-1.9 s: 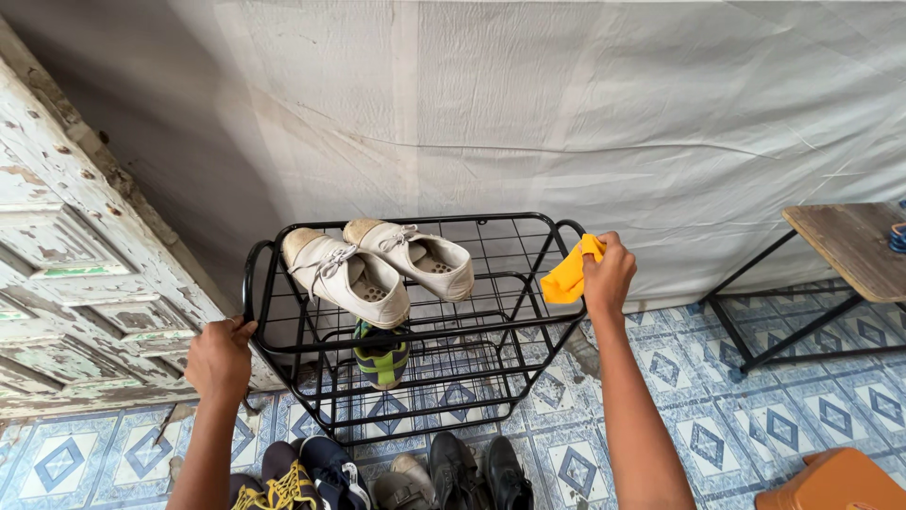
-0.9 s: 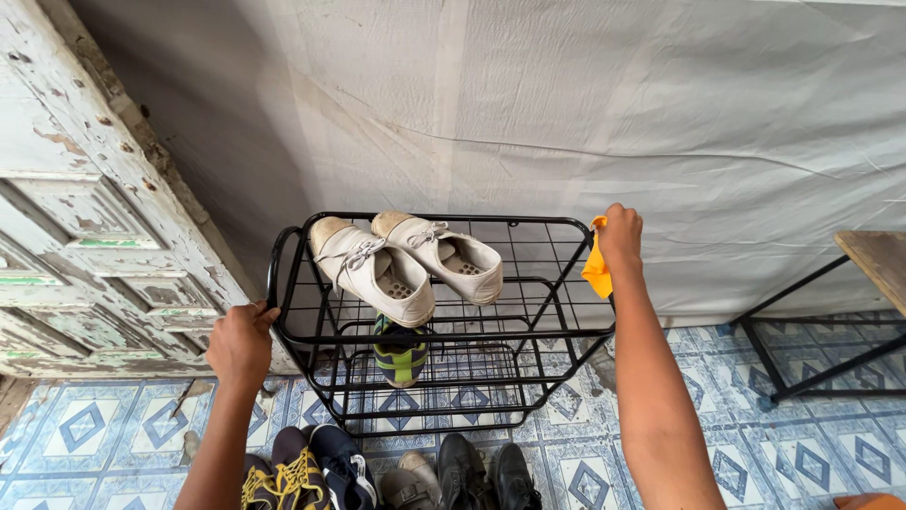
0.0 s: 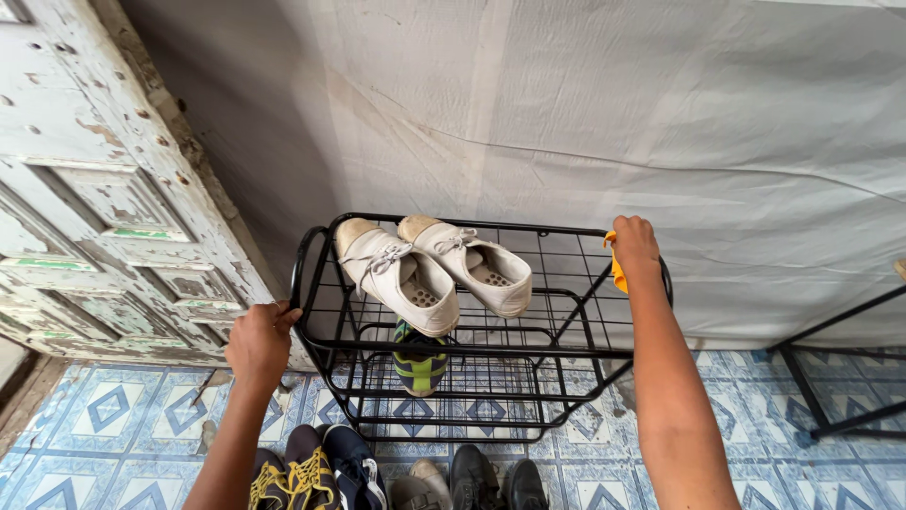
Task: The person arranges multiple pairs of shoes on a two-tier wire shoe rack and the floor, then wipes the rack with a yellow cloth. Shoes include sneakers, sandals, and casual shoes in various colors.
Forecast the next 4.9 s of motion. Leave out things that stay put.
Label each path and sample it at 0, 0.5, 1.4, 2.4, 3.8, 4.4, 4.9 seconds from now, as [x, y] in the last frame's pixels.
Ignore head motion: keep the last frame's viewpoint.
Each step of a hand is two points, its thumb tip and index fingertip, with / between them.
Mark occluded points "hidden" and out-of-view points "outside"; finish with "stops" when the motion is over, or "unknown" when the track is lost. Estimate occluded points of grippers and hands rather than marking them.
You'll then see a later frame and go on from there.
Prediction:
yellow cloth: [616, 264] [583, 233] [523, 233] [432, 214] [456, 215] [532, 242] [540, 247]
right hand: [616, 242]/[620, 233] [593, 237]/[580, 226] [525, 231]/[512, 220] [427, 205]/[416, 210] [453, 207]/[468, 214] [550, 231]/[547, 222] [556, 249]/[569, 241]

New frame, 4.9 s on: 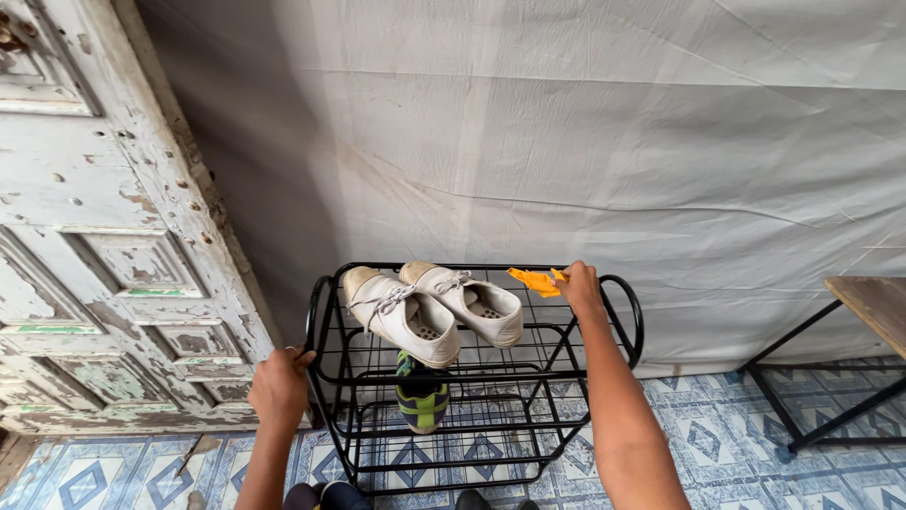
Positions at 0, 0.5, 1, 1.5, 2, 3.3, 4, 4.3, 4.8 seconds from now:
yellow cloth: [538, 282] [542, 291] [550, 299] [558, 318] [527, 304] [529, 316] [532, 358] [522, 344] [502, 348]
right hand: [552, 282]/[564, 275] [559, 297]/[562, 284] [567, 312]/[570, 305] [579, 338]/[577, 325] [535, 328]/[537, 312] [549, 334]/[531, 319] [561, 378]/[537, 363] [544, 337]/[531, 317] [519, 341]/[502, 327]

